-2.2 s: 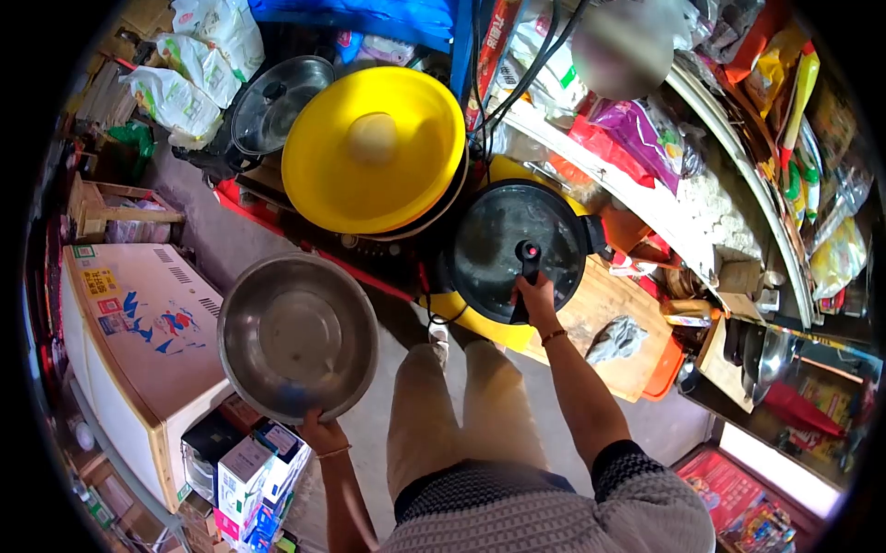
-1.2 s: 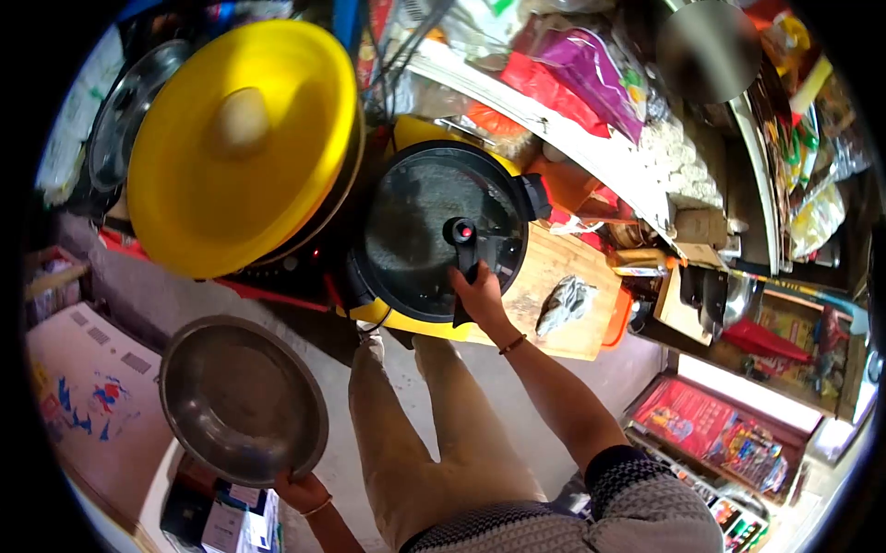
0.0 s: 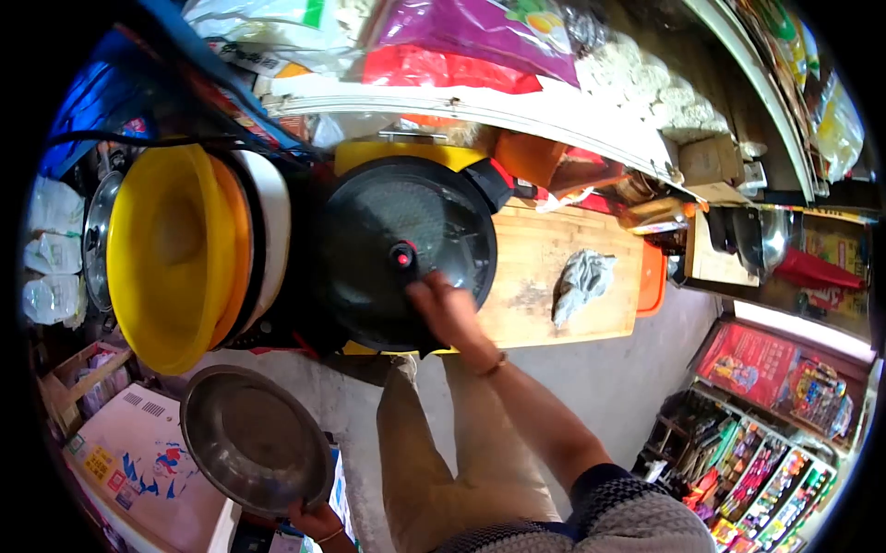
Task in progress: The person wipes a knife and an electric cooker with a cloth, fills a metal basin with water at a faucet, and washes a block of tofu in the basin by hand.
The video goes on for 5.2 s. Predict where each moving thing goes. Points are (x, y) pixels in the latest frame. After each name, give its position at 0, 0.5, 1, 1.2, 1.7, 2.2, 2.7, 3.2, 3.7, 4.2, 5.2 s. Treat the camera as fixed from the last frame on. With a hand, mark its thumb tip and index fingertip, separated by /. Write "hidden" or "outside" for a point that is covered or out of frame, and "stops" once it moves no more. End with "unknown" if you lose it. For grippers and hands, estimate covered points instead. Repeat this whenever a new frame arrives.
steel basin: (256, 440) (261, 452) (266, 460) (252, 455) (283, 361) (702, 353) (691, 296) (708, 309) (821, 281) (840, 293) hidden
left hand: (297, 499)/(289, 486) (300, 508)/(291, 491) (306, 516)/(296, 498) (294, 519)/(280, 503) (294, 478)/(294, 475) (651, 429)/(658, 394) (645, 397)/(651, 353) (679, 397)/(683, 349) (810, 299)/(816, 281) (835, 290)/(849, 293) unknown
right hand: (423, 284)/(433, 273) (453, 214)/(480, 182) (321, 378)/(302, 340) (329, 380)/(314, 346) (524, 410)/(529, 393) (620, 428)/(611, 421) (595, 431)/(586, 427) (620, 412)/(611, 408) (652, 452)/(649, 450) (656, 439)/(653, 437) (562, 389)/(551, 388)

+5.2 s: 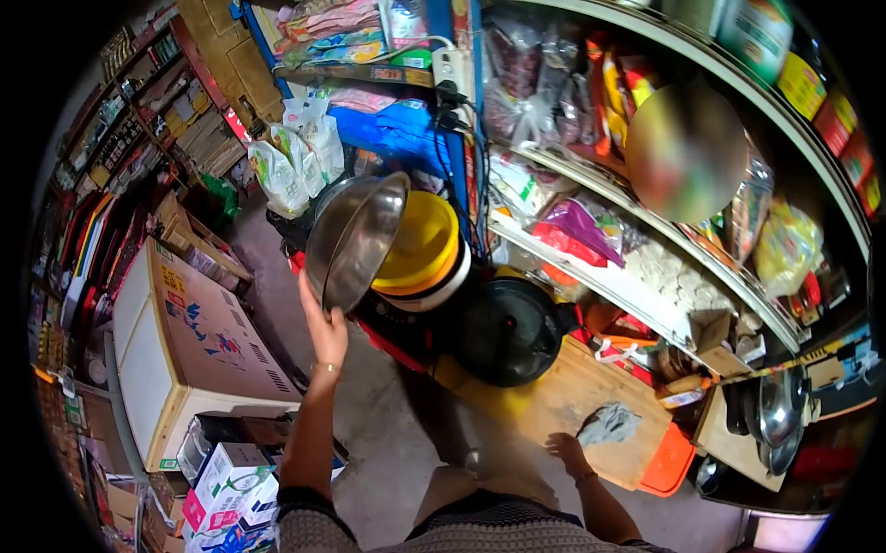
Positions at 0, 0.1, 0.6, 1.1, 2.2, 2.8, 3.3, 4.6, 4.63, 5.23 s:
steel basin: (354, 242) (363, 215) (382, 197) (341, 195) (366, 196) (397, 217) (414, 233) hidden hidden hidden
gray-blue cloth: (609, 423) (609, 423) (609, 423) (609, 423) (609, 423) (609, 423) (609, 423) (576, 363) (580, 362) (634, 464)
left hand: (337, 311)/(309, 272) (340, 273)/(319, 238) (351, 225)/(341, 199) (312, 229)/(309, 225) (331, 226)/(324, 210) (363, 259)/(378, 230) (410, 274)/(424, 240) (436, 296)/(428, 283) (440, 303)/(432, 290) (499, 428)/(492, 424)
right hand: (556, 439)/(550, 439) (543, 421)/(536, 423) (540, 420)/(536, 423) (388, 234)/(396, 218) (402, 226)/(404, 223) (434, 343)/(434, 345) (470, 450)/(469, 447) (573, 378)/(581, 364) (577, 382)/(584, 367) (638, 473)/(649, 465)

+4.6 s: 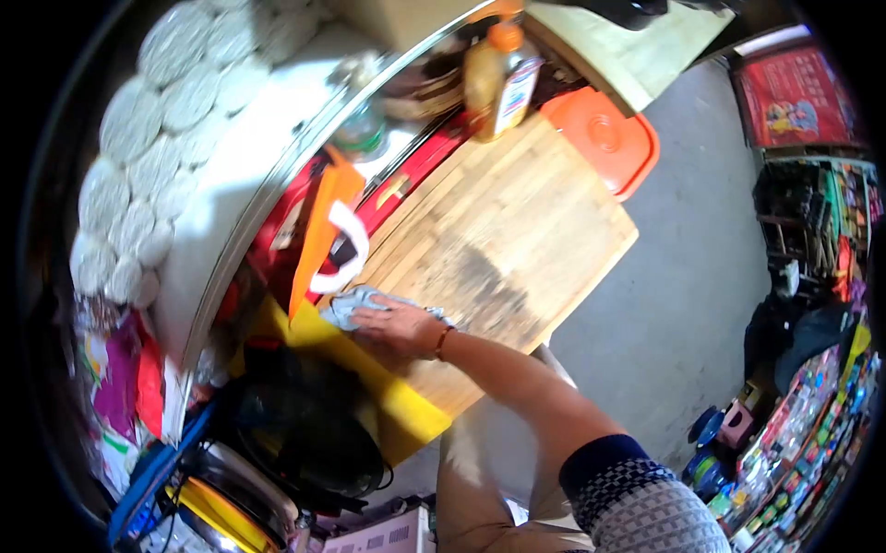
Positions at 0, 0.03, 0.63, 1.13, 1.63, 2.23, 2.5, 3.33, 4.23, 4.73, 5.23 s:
gray-blue cloth: (363, 307) (363, 297) (594, 223) (646, 48) (687, 26) (737, 57) (754, 27) (746, 5) hidden hidden hidden
steel basin: hidden hidden hidden outside outside outside outside (789, 101) (846, 182) (815, 134) (820, 118)
left hand: (269, 552)/(258, 546) (275, 550)/(264, 545) (437, 520)/(431, 511) (543, 436)/(543, 434) (593, 297)/(592, 306) outside outside (792, 114)/(778, 108) (841, 172)/(836, 173) (815, 132)/(810, 132) (817, 115)/(815, 117)
right hand: (386, 329)/(360, 317) (395, 319)/(369, 309) (616, 230)/(611, 203) (654, 56)/(635, 32) (689, 10)/outside (752, 56)/(743, 53) (763, 18)/(755, 17) (830, 180)/(825, 181) unknown

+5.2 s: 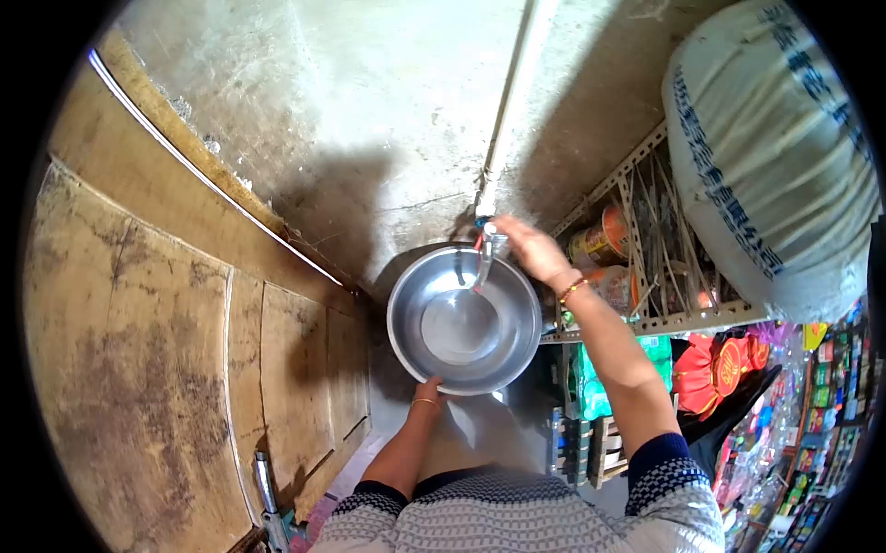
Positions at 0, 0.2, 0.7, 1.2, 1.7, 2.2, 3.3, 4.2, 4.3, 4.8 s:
steel basin: (464, 319) (464, 319) (468, 332) (464, 331) (458, 336) stops
left hand: (439, 378)/(443, 377) (436, 381)/(435, 376) (422, 377)/(416, 379) (417, 380)/(411, 373) (411, 384)/(405, 373) (421, 384)/(408, 374) stops
right hand: (514, 243)/(499, 222) (539, 248)/(555, 238) (525, 285)/(522, 287) (516, 277)/(512, 282) (508, 278)/(510, 282) (487, 269)/(487, 271) (486, 265)/(482, 265) (485, 278)/(490, 273) stops

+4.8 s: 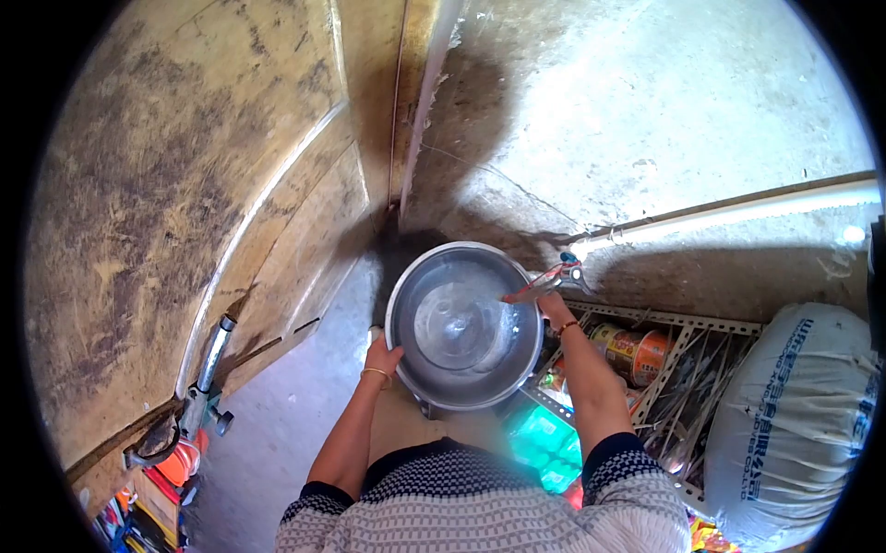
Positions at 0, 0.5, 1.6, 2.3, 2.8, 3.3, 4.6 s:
left hand: (399, 347)/(394, 330) (401, 350)/(397, 333) (416, 355)/(406, 333) (422, 361)/(411, 343) stops
right hand: (519, 297)/(524, 296) (526, 299)/(529, 295) (539, 287)/(535, 281) (543, 285)/(535, 279) (532, 278)/(533, 278) (533, 276)/(534, 274) (526, 275)/(526, 273)

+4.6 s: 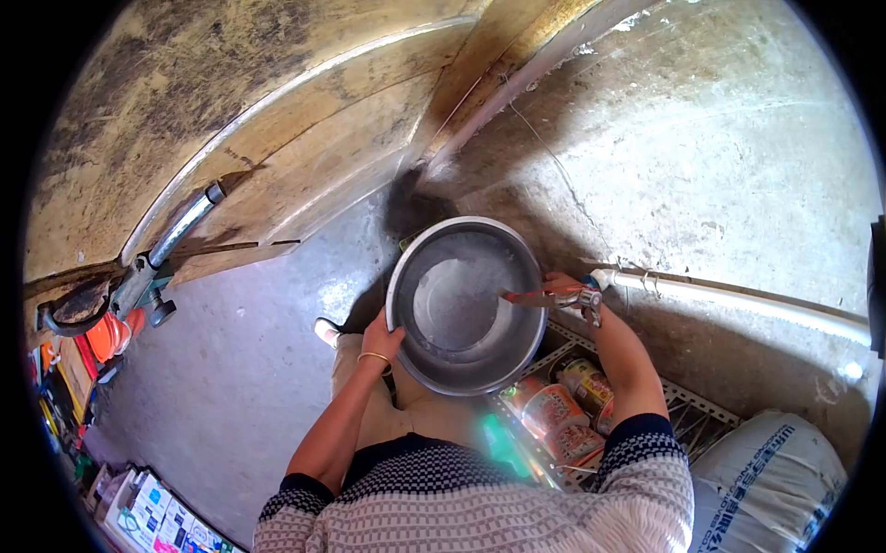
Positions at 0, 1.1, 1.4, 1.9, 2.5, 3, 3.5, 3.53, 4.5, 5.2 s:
steel basin: (467, 306) (463, 306) (464, 305) (463, 304) (459, 305) (451, 304) (432, 310) (429, 312) (172, 414) (121, 424)
left hand: (400, 329)/(395, 308) (398, 329)/(394, 306) (398, 328)/(393, 305) (398, 328)/(393, 305) (394, 327)/(389, 302) (387, 327)/(380, 300) (363, 326)/(361, 306) (358, 327)/(356, 308) (172, 452)/(166, 443) (142, 464)/(140, 458)
right hand: (537, 282)/(535, 280) (513, 294)/(525, 287) (512, 296)/(523, 291) (512, 297)/(522, 296) (509, 294)/(517, 294) (505, 292)/(522, 291) (508, 296)/(502, 294) (506, 298)/(501, 295) (174, 357)/(173, 357) (99, 369)/(96, 373)

